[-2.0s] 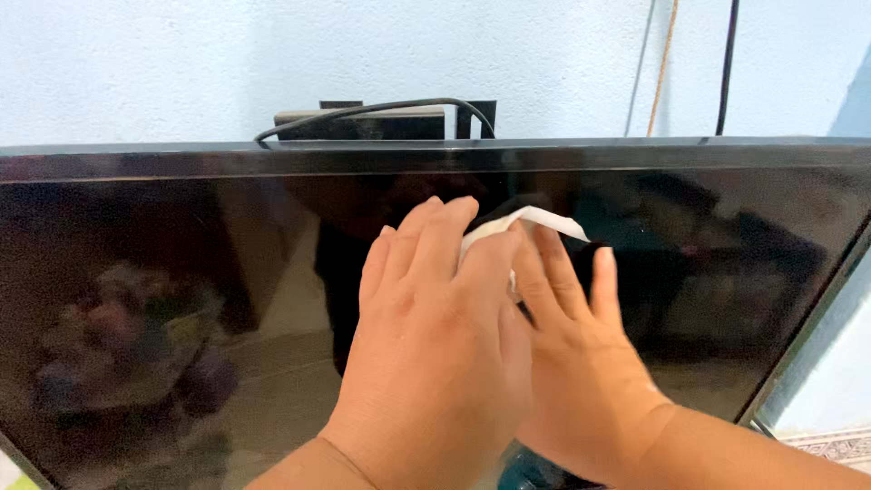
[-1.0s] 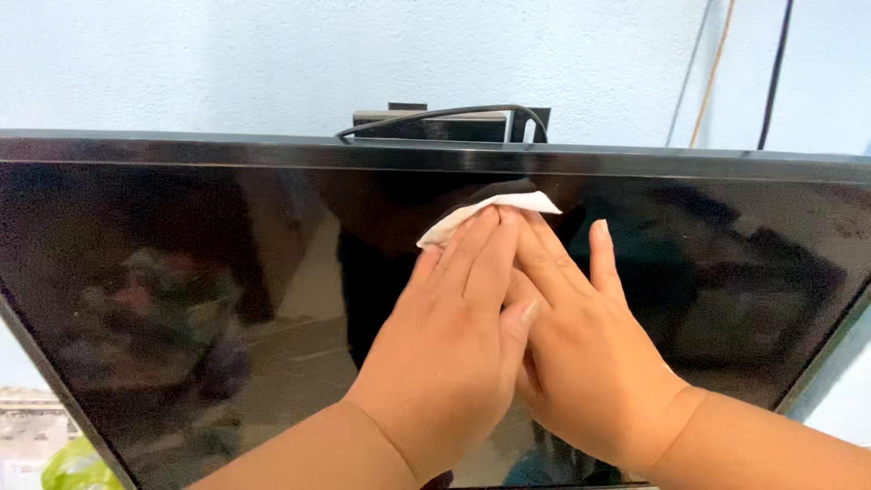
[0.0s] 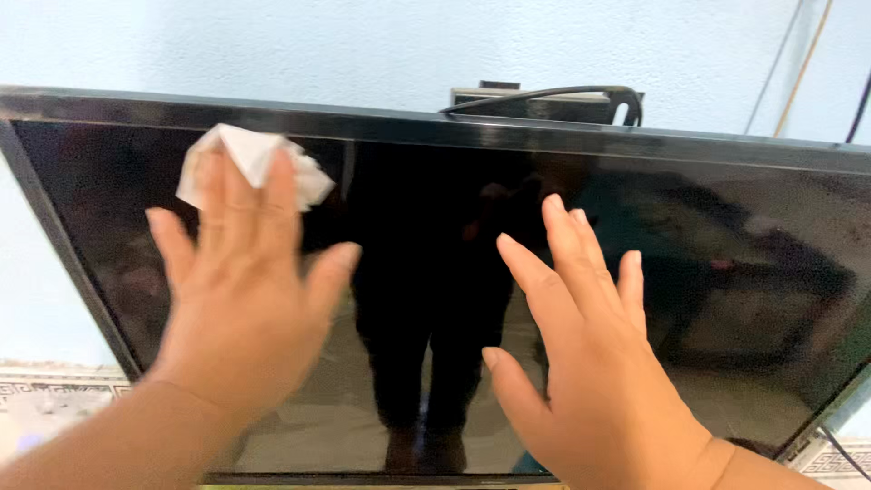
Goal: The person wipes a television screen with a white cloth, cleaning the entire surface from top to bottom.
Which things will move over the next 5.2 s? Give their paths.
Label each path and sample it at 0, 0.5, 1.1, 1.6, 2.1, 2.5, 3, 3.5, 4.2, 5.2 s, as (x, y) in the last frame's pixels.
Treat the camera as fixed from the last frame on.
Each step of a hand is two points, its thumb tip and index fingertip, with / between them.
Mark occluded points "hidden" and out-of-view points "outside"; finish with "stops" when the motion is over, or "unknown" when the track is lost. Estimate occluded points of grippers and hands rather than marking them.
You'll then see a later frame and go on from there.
white cleaning cloth: (252, 163) (122, 170) (106, 195) (244, 266) (285, 235) (138, 288) (284, 255) (378, 250) (370, 170) (295, 188)
left hand: (357, 254)/(292, 148) (252, 235)/(130, 155) (236, 234)/(105, 179) (364, 307)/(253, 260) (398, 322)/(326, 249) (251, 288)/(139, 262) (364, 312)/(301, 236) (448, 324)/(396, 241) (460, 251)/(392, 168) (392, 218)/(292, 161)
right hand: (495, 359)/(510, 244) (444, 372)/(458, 252) (435, 372)/(449, 250) (453, 396)/(462, 272) (469, 405)/(478, 285) (480, 420)/(485, 298) (503, 432)/(510, 308) (531, 426)/(549, 304) (536, 393)/(558, 288) (577, 378)/(614, 278)

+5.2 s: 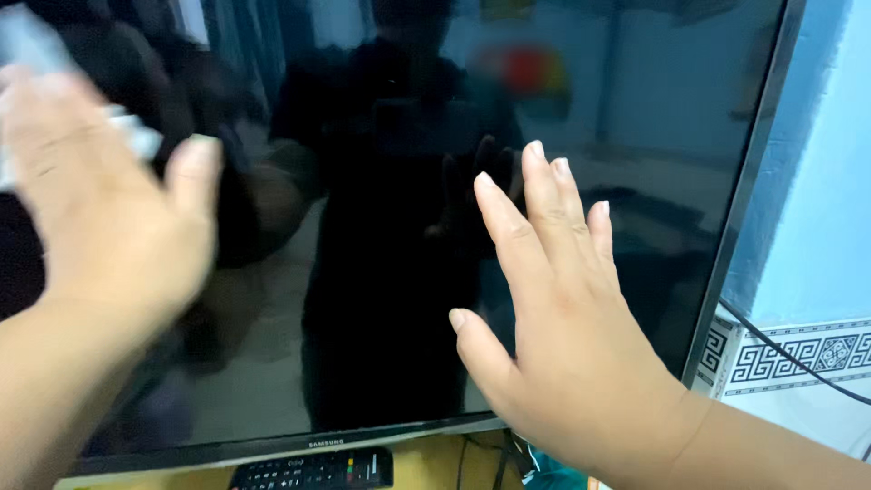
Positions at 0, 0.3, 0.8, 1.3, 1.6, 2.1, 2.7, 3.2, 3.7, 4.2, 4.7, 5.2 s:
white cleaning cloth: (61, 98) (306, 143) outside (53, 143) outside (92, 193) (0, 325) outside (82, 446) outside (51, 460) (106, 455)
left hand: (229, 150)/(63, 66) (411, 245)/(322, 141) (115, 169)/outside (200, 236)/(73, 120) outside (218, 295)/(108, 178) (156, 390)/(18, 308) (57, 352)/outside outside/(102, 428) outside outside/(69, 460) outside/(49, 441)
right hand: (464, 322)/(486, 182) (467, 325)/(490, 183) (372, 357)/(377, 205) (233, 358)/(211, 210) (200, 350)/(172, 209) (208, 345)/(178, 217) (192, 378)/(161, 242) (203, 408)/(175, 277) outside/(123, 427) outside outside outside

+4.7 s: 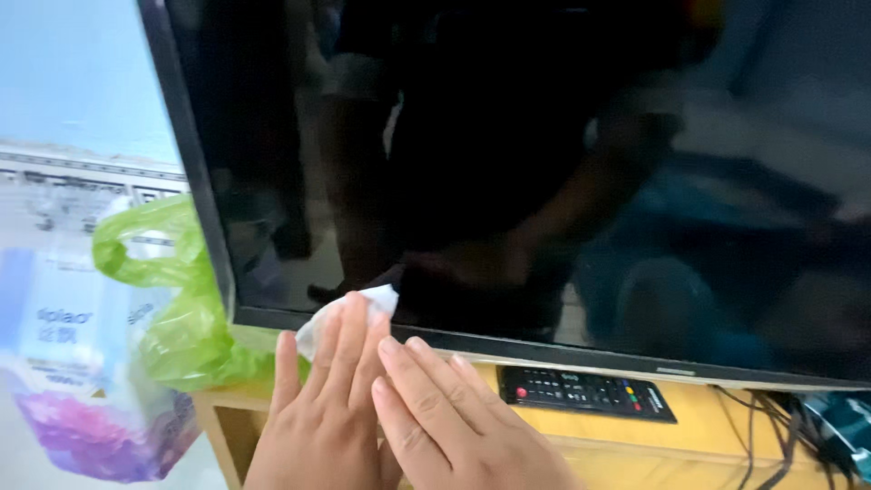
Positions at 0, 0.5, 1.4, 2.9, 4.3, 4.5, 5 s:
white cleaning cloth: (347, 316) (385, 326) (450, 288) outside outside (661, 211) outside
left hand: (402, 404)/(369, 321) (343, 404)/(355, 298) (415, 343)/(372, 235) (608, 290)/(600, 144) (705, 272)/(738, 96) (704, 253)/(731, 85) (600, 281)/(591, 142)
right hand: (392, 442)/(380, 385) (401, 443)/(370, 396) (468, 400)/(460, 301) (703, 272)/(845, 153) (832, 212)/outside (560, 341)/(599, 219) (715, 295)/outside

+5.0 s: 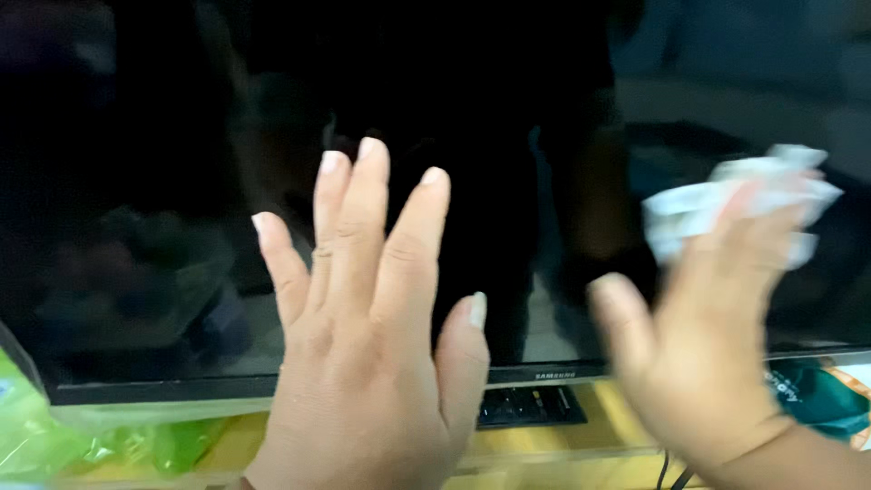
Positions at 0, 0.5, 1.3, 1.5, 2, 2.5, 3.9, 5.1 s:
white cleaning cloth: (738, 204) (556, 305) (488, 323) (521, 336) (619, 352) (756, 361) (641, 187) outside
left hand: (465, 305)/(425, 182) (455, 359)/(421, 244) (482, 404)/(459, 300) (502, 404)/(476, 297) (601, 407)/(583, 292) (705, 421)/(689, 311) (625, 308)/(592, 174) (648, 229)/(626, 88)
right hand: (601, 289)/(746, 195) (512, 414)/(533, 305) (444, 456)/(438, 350) (490, 456)/(482, 356) (611, 451)/(616, 351) (731, 456)/(768, 360) (565, 323)/(593, 205) (810, 167)/outside

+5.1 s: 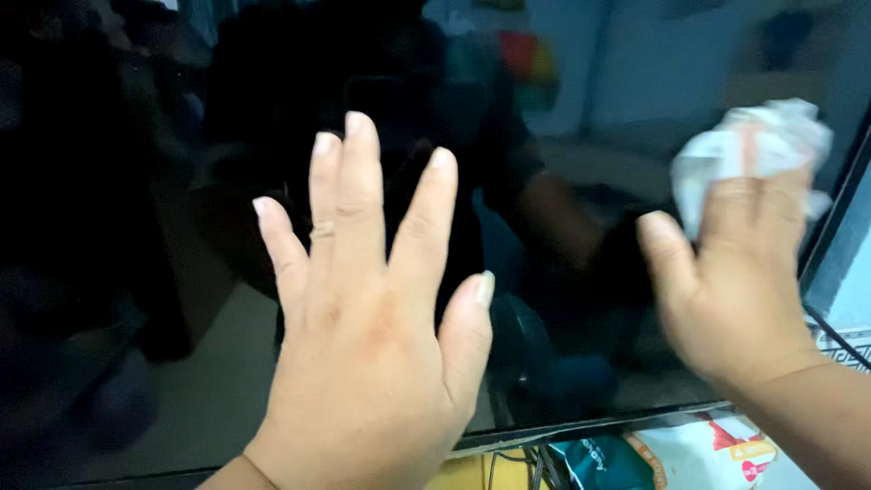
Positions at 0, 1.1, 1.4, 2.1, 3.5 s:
white cleaning cloth: (749, 161) (752, 288) (689, 315) (653, 390) (815, 334)
left hand: (477, 294)/(436, 161) (691, 313)/(678, 181) (693, 329)/(687, 206) (702, 340)/(691, 218) (701, 353)/(677, 238)
right hand: (645, 225)/(742, 122) (642, 371)/(742, 270) (637, 410)/(673, 313) (577, 423)/(638, 347) (730, 312)/(770, 363)

